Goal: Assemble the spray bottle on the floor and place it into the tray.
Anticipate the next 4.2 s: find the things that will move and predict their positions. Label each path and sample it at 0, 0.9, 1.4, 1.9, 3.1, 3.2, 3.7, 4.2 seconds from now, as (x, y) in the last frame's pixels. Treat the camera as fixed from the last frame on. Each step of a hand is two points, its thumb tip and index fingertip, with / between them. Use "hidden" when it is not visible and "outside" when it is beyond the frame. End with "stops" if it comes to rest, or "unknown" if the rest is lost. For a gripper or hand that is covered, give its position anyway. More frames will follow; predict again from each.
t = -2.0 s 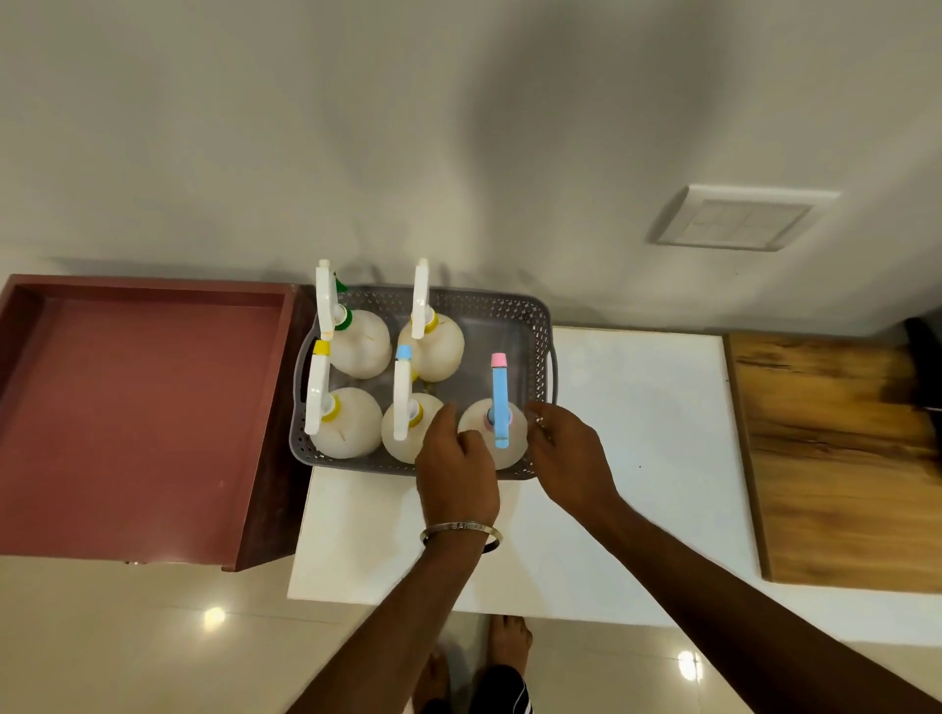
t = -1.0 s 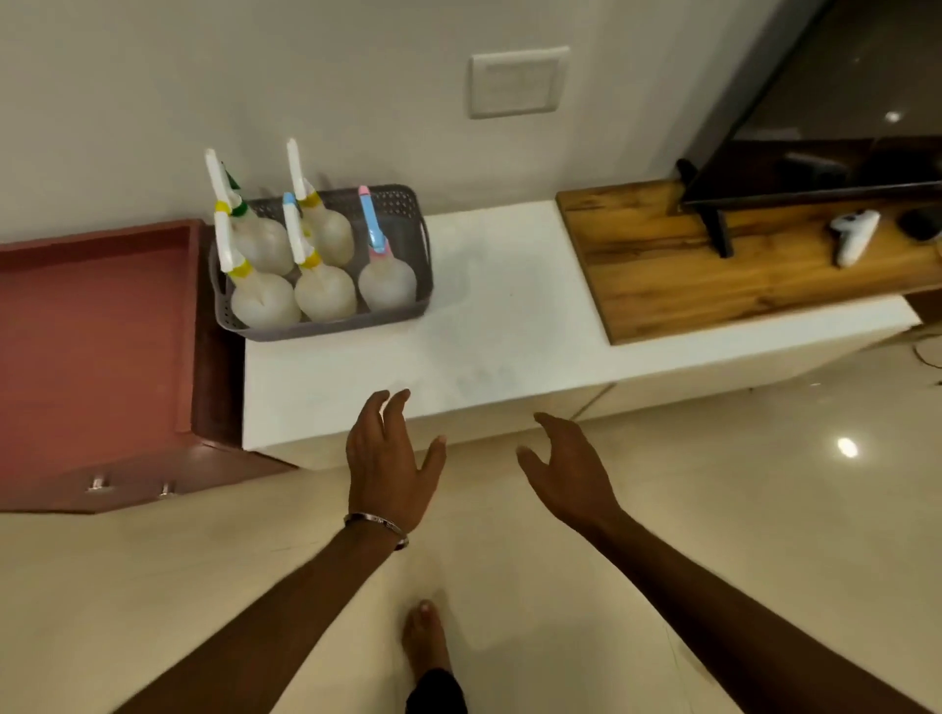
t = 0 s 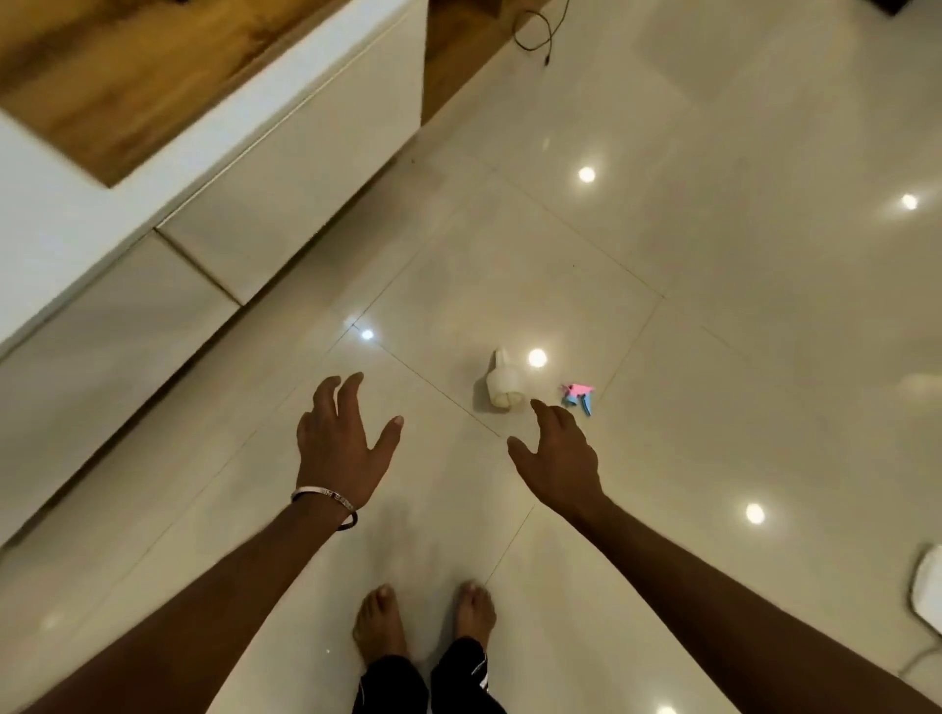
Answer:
translucent white bottle body: (503, 383) (520, 364) (512, 387) (518, 391) (552, 361) (554, 361) (534, 359) (551, 351)
pink spray head with blue trigger: (578, 395) (578, 395) (581, 392) (605, 350) (636, 235) (635, 237) (647, 233) (624, 249)
left hand: (396, 419)/(355, 377) (539, 353)/(509, 338) (536, 374)/(501, 367) (542, 402)/(521, 369) (577, 376)/(555, 326) (579, 375)/(555, 329) (561, 376)/(538, 331) (579, 366)/(555, 322)
right hand: (512, 436)/(537, 399) (575, 390)/(587, 389) (568, 396)/(583, 399) (594, 352)/(593, 354) (627, 253)/(629, 238) (626, 254)/(627, 242) (635, 249)/(637, 240) (616, 263)/(615, 255)

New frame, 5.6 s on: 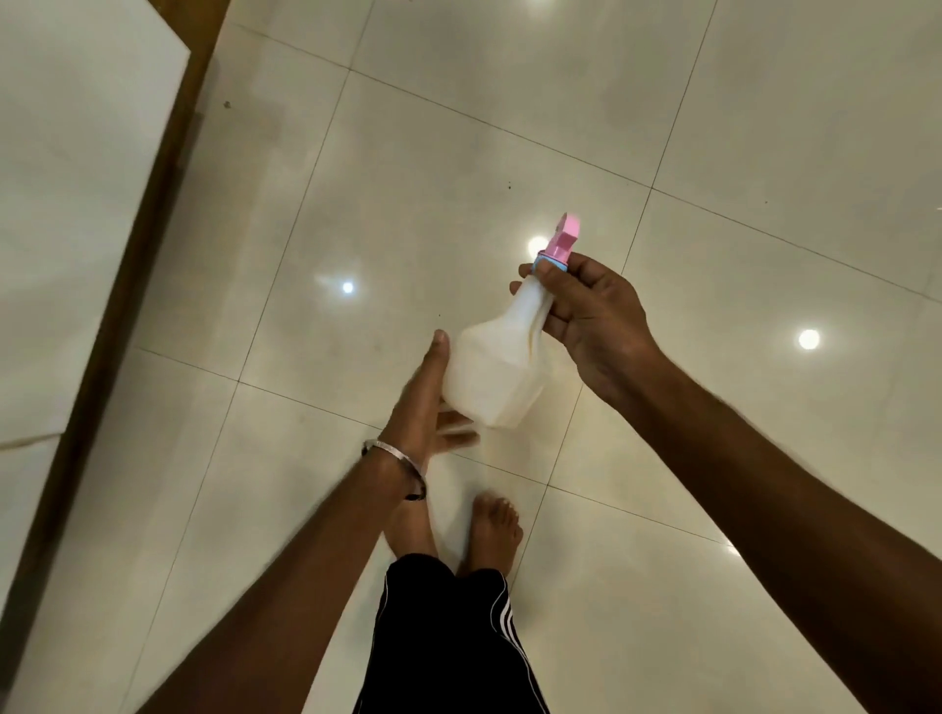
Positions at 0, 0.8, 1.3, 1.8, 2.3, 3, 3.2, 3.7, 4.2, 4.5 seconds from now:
translucent white bottle body: (499, 365) (499, 319) (494, 339) (485, 344) (497, 341) (504, 330) (503, 328) (503, 341) (414, 391) (345, 573)
pink spray head with blue trigger: (562, 240) (576, 190) (562, 197) (567, 201) (564, 190) (565, 183) (563, 178) (528, 166) (388, 196) (265, 386)
left hand: (446, 335)/(473, 357) (481, 350)/(490, 334) (496, 370)/(480, 333) (411, 339)/(495, 352) (436, 344)/(515, 356) (483, 361)/(503, 345) (441, 338)/(512, 350) (472, 368)/(517, 351) (437, 459)/(409, 379) (365, 663)/(316, 519)
right hand: (537, 274)/(532, 263) (559, 229)/(549, 221) (536, 240)/(527, 231) (535, 244)/(526, 234) (530, 238)/(521, 233) (528, 228)/(517, 229) (531, 221)/(518, 225) (516, 210)/(489, 229) (407, 431)/(441, 335) (306, 671)/(356, 502)

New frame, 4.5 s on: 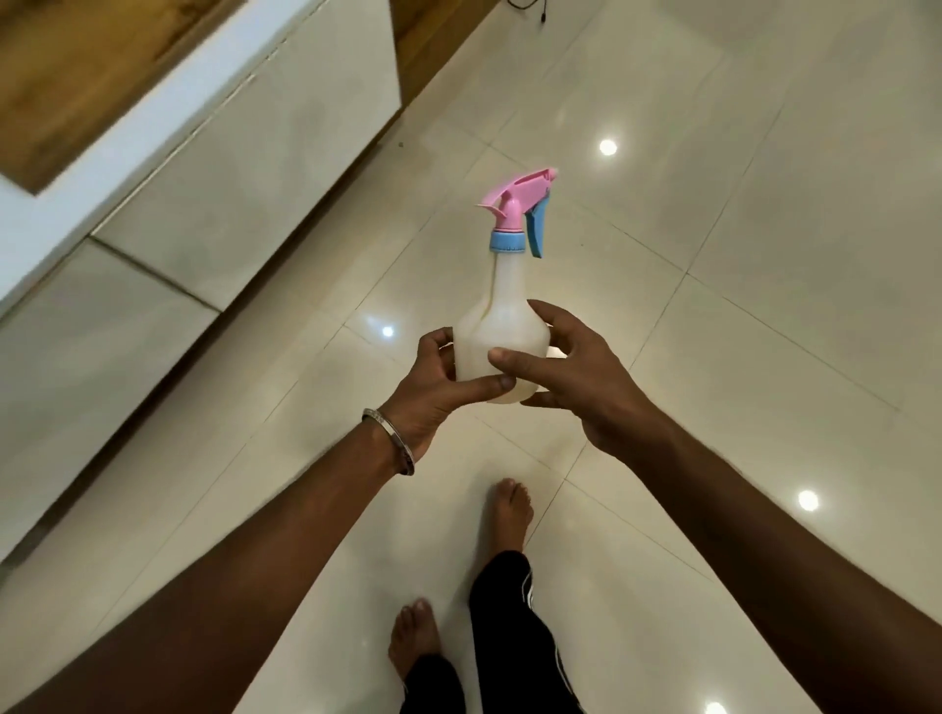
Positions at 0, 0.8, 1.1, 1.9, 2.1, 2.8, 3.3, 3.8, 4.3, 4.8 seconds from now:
translucent white bottle body: (502, 336) outside outside hidden hidden outside outside outside outside outside
pink spray head with blue trigger: (520, 200) outside hidden hidden hidden outside outside outside outside outside
left hand: (505, 383)/(467, 332) outside/(157, 676) outside unknown
right hand: (492, 351)/(517, 299) outside/(179, 657) outside unknown

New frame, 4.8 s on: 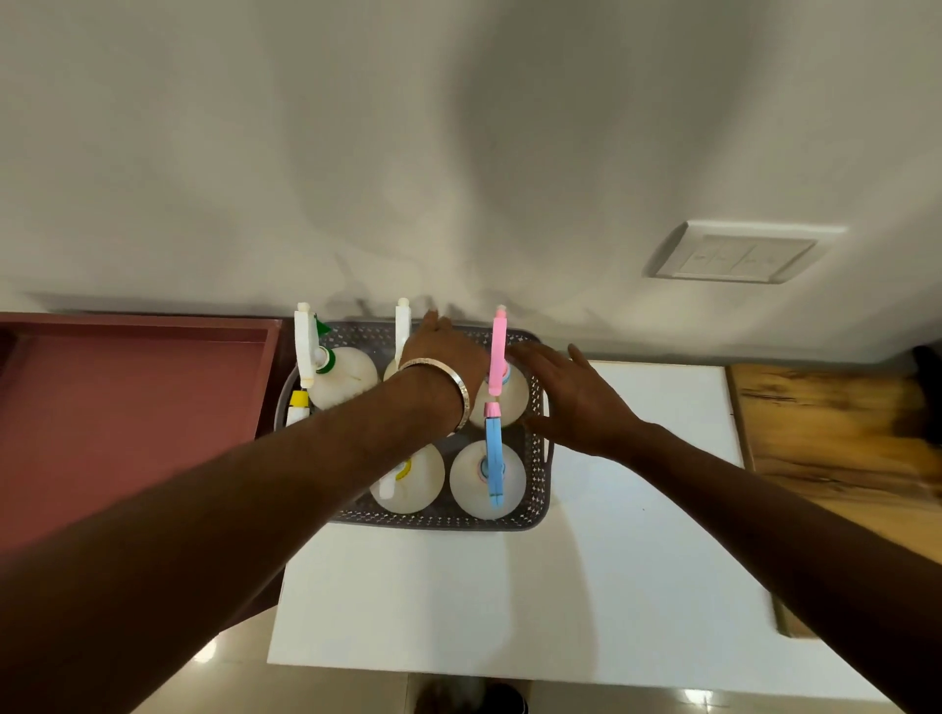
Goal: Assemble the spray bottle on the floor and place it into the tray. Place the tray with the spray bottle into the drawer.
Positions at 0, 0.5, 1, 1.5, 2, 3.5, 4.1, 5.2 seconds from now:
white drawer: (504, 668) (504, 668) (504, 668) (504, 668) (504, 668) outside outside outside
left hand: (460, 385)/(462, 352) (406, 418)/(458, 331) outside outside (384, 630)/(418, 614) outside outside outside
right hand: (515, 424)/(511, 347) (592, 474)/(568, 392) outside/(587, 703) outside (571, 637)/(557, 619) outside outside outside

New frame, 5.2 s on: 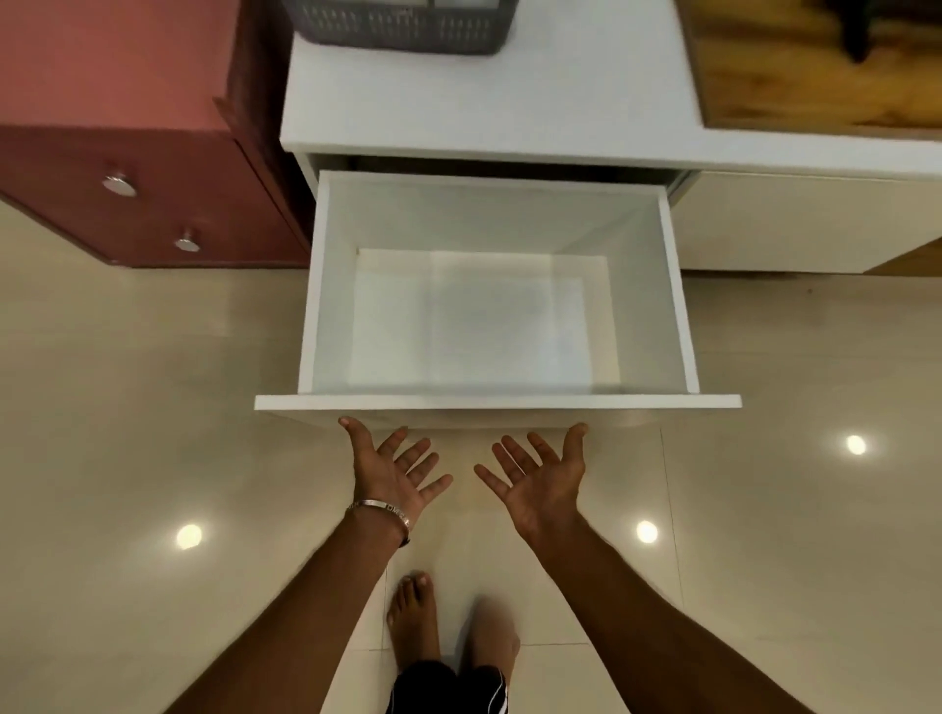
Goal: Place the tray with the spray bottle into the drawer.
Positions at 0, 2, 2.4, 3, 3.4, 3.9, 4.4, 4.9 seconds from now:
translucent white bottle body: hidden outside outside outside outside (583, 159) (565, 243) (542, 266)
pink spray head with blue trigger: hidden outside outside outside outside (624, 66) (595, 188) (562, 228)
gray perforated tray of spray bottles: (400, 24) (400, 24) (399, 5) (427, 40) (440, 89) (493, 236) (501, 285) (489, 296)
right hand: (575, 422)/(523, 430) outside outside outside (602, 12)/(576, 51) (656, 188)/(627, 195) (619, 273)/(598, 278) (587, 287)/(574, 293)

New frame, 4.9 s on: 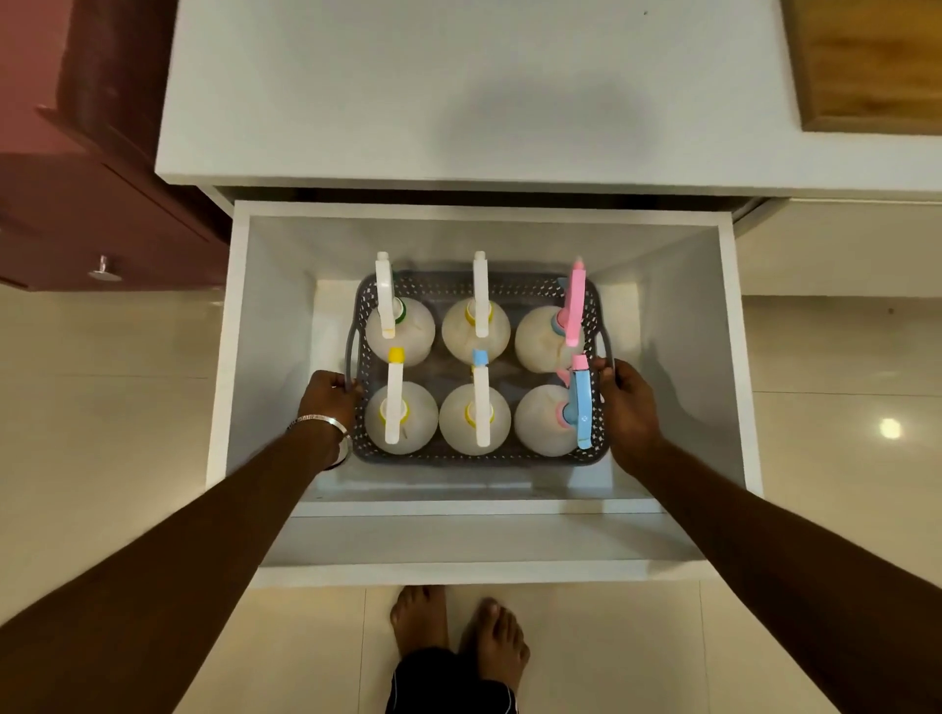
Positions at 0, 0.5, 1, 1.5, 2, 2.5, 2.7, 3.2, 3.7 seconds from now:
white drawer: (483, 395) (483, 395) (483, 395) (483, 395) (483, 395) (480, 359) (482, 333) (480, 308) (482, 271)
left hand: (359, 391)/(353, 388) (364, 386)/(355, 384) (296, 359)/(314, 368) (275, 512)/(329, 517) (289, 595)/(332, 568) (295, 529)/(331, 525) (300, 460)/(336, 467) (306, 298)/(342, 348) (313, 154)/(350, 229)
right hand: (605, 366)/(589, 368) (594, 371)/(584, 375) (632, 362)/(618, 365) (703, 527)/(639, 511) (677, 626)/(599, 579) (687, 545)/(596, 513) (684, 477)/(598, 461) (670, 321)/(589, 347) (666, 183)/(587, 237)

